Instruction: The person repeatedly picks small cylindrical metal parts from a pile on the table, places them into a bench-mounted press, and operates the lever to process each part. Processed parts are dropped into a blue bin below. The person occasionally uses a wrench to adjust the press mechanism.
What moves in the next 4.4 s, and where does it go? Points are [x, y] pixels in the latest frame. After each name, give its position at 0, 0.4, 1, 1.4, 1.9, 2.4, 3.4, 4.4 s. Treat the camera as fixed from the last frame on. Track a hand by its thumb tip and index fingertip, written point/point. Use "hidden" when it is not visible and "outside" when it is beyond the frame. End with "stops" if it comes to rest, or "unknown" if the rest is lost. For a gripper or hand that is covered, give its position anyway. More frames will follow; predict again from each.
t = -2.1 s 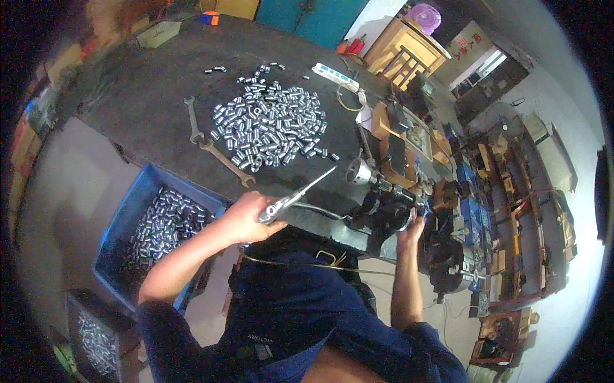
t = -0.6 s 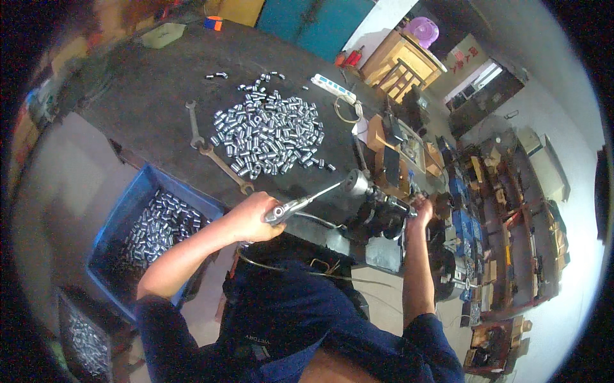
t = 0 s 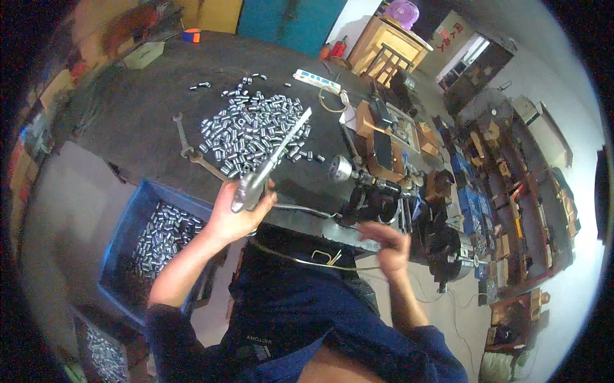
metal air blow gun: [251, 188] [354, 196] [378, 152] [383, 151] [426, 145] [298, 242] stops
small cylindrical metal part: hidden hidden hidden hidden hidden hidden [308, 158] [330, 169]
left hand: [273, 196]/[270, 189] [337, 228]/[335, 199] [285, 217]/[281, 207] [286, 221]/[283, 211] [270, 227]/[267, 217] [275, 186]/[272, 181] [306, 160]/[310, 155] [328, 165]/[328, 168]
right hand: [374, 244]/[366, 227] [350, 228]/[341, 200] [393, 168]/[396, 172] [399, 171]/[400, 172] [431, 165]/[427, 164] [311, 261]/[304, 248] [394, 248]/[386, 241] [411, 218]/[406, 221]

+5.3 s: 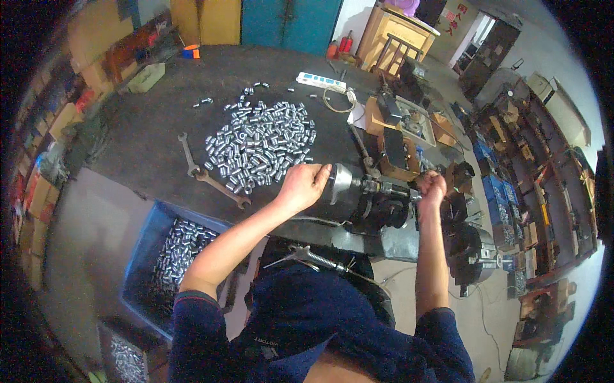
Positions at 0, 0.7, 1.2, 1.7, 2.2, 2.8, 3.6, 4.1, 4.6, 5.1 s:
machine crank handle: [421, 190] [414, 218] [423, 191] [420, 214] [415, 199] [420, 215] [414, 209] [416, 210] [417, 213] [424, 208]
small cylindrical metal part: hidden hidden hidden hidden hidden hidden [309, 160] [329, 174] [333, 175] [334, 176]
left hand: [329, 167]/[319, 178] [331, 168]/[319, 180] [330, 168]/[318, 178] [329, 168]/[320, 186] [327, 165]/[317, 185] [197, 240]/[190, 246] [305, 168]/[300, 168] [324, 170]/[326, 168] [330, 176]/[331, 173] [332, 177]/[333, 173]
right hand: [435, 173]/[430, 176] [432, 219]/[427, 222] [438, 176]/[434, 179] [446, 212]/[438, 216] [416, 187]/[412, 189] [442, 219]/[435, 225] [418, 211]/[414, 214] [420, 211]/[416, 214] [428, 220]/[422, 221] [454, 199]/[444, 207]

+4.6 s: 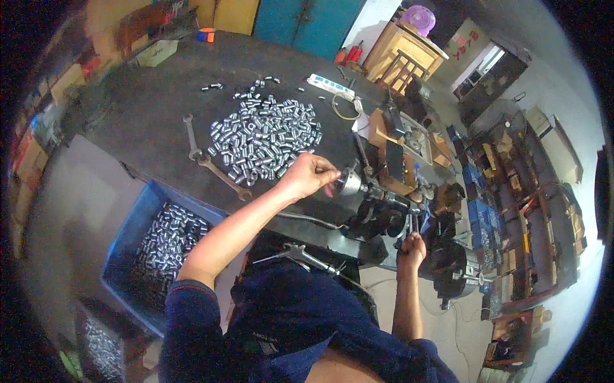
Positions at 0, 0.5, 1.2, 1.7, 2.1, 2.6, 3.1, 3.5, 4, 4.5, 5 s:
machine crank handle: [411, 226] [418, 222] [418, 205] [408, 214] [420, 225] [411, 229] [416, 207] [412, 231] stops
small cylindrical metal part: [340, 179] [341, 180] [336, 181] [339, 181] [338, 180] [336, 180] [334, 179] [310, 173] hidden hidden hidden
left hand: [337, 179]/[337, 177] [339, 180]/[340, 177] [335, 171]/[319, 183] [340, 171]/[326, 183] [341, 172]/[329, 182] [339, 168]/[322, 182] [333, 167]/[318, 183] [309, 161]/[299, 183] [177, 225]/[169, 235] [272, 185]/[269, 180] [272, 183]/[274, 176]
right hand: [419, 234]/[413, 235] [447, 217]/[437, 223] [438, 190]/[431, 191] [412, 208]/[406, 206] [442, 221]/[436, 227] [431, 233]/[421, 237] [436, 197]/[430, 197] [423, 241]/[420, 236] [379, 348]/[393, 340] [413, 316]/[418, 284] [398, 281]/[393, 262]

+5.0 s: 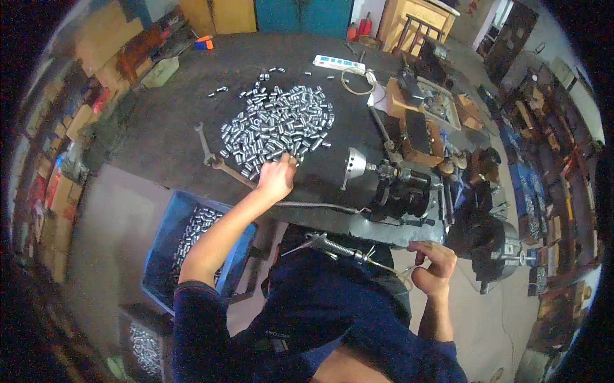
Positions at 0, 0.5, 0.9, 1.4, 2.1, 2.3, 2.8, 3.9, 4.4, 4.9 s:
machine crank handle: [432, 206] [432, 206] [432, 202] [441, 178] [442, 198] [436, 203] [443, 183] [437, 207] stops
small cylindrical metal part: [292, 161] [343, 163] [348, 162] [347, 161] [346, 162] [346, 162] [345, 162] hidden hidden hidden
left hand: [288, 174]/[289, 166] [336, 161]/[338, 158] [342, 162]/[346, 156] [343, 163]/[346, 155] [345, 153]/[340, 165] [343, 152]/[338, 168] [344, 150]/[337, 174] [241, 196]/[237, 193] [274, 183]/[269, 173] [309, 177]/[308, 170]
right hand: [423, 267]/[415, 247] [449, 220]/[446, 210] [453, 210]/[446, 207] [460, 157]/[452, 157] [477, 191]/[468, 193] [464, 208]/[456, 211] [467, 169]/[462, 167] [461, 213]/[453, 215] [446, 207]/[438, 206] [446, 206]/[439, 206]

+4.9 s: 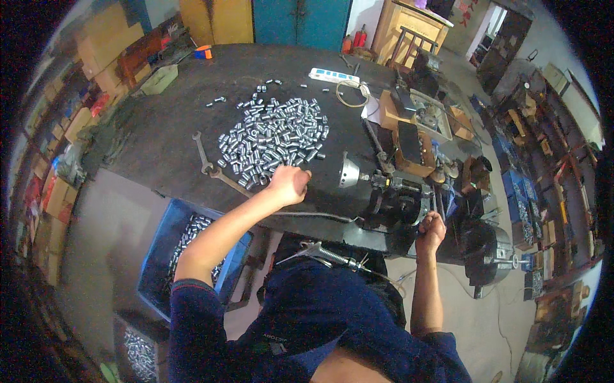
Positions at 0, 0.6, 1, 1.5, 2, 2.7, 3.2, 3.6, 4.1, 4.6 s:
machine crank handle: [426, 211] [430, 208] [432, 211] [440, 198] [433, 186] [434, 209] [439, 200] [428, 202] [435, 209] [426, 204]
small cylindrical metal part: [308, 175] [340, 171] [341, 170] [340, 173] [338, 174] hidden hidden [338, 172] [328, 172] hidden
left hand: [304, 187]/[303, 180] [334, 172]/[336, 165] [338, 170]/[340, 165] [337, 170]/[339, 169] [336, 164]/[326, 180] [338, 163]/[330, 175] [337, 162]/[327, 175] [336, 160]/[325, 177] [325, 159]/[317, 182] [209, 225]/[208, 236]
right hand: [437, 214]/[430, 214] [437, 214]/[432, 215] [445, 218]/[438, 219] [466, 184]/[457, 187] [450, 167]/[443, 173] [461, 211]/[450, 219] [466, 188]/[458, 191] [431, 200]/[428, 202] [463, 208]/[456, 212] [432, 199]/[427, 201]

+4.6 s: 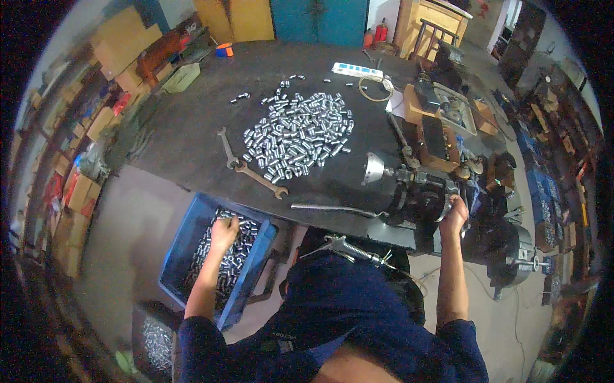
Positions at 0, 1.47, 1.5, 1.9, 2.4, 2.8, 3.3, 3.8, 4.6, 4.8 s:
machine crank handle: [451, 200] [456, 203] [457, 202] [457, 203] [460, 209] [466, 186] [455, 203] [457, 208] [460, 180] [462, 197]
small cylindrical metal part: hidden [359, 161] [362, 161] [368, 166] [371, 164] [367, 166] hidden hidden [366, 167] [360, 167]
left hand: [235, 218]/[234, 229] [350, 162]/[354, 157] [357, 159]/[361, 155] [364, 163]/[364, 163] [367, 165]/[368, 163] [365, 162]/[360, 174] [366, 156]/[359, 169] [361, 155]/[352, 168] [363, 155]/[350, 170] [355, 155]/[346, 174]
right hand: [457, 196]/[452, 198] [459, 200]/[455, 201] [459, 201]/[455, 202] [461, 208]/[457, 209] [472, 212]/[467, 218] [487, 167]/[480, 169] [460, 207]/[456, 210] [478, 210]/[470, 215] [478, 167]/[471, 170] [488, 190]/[483, 192]

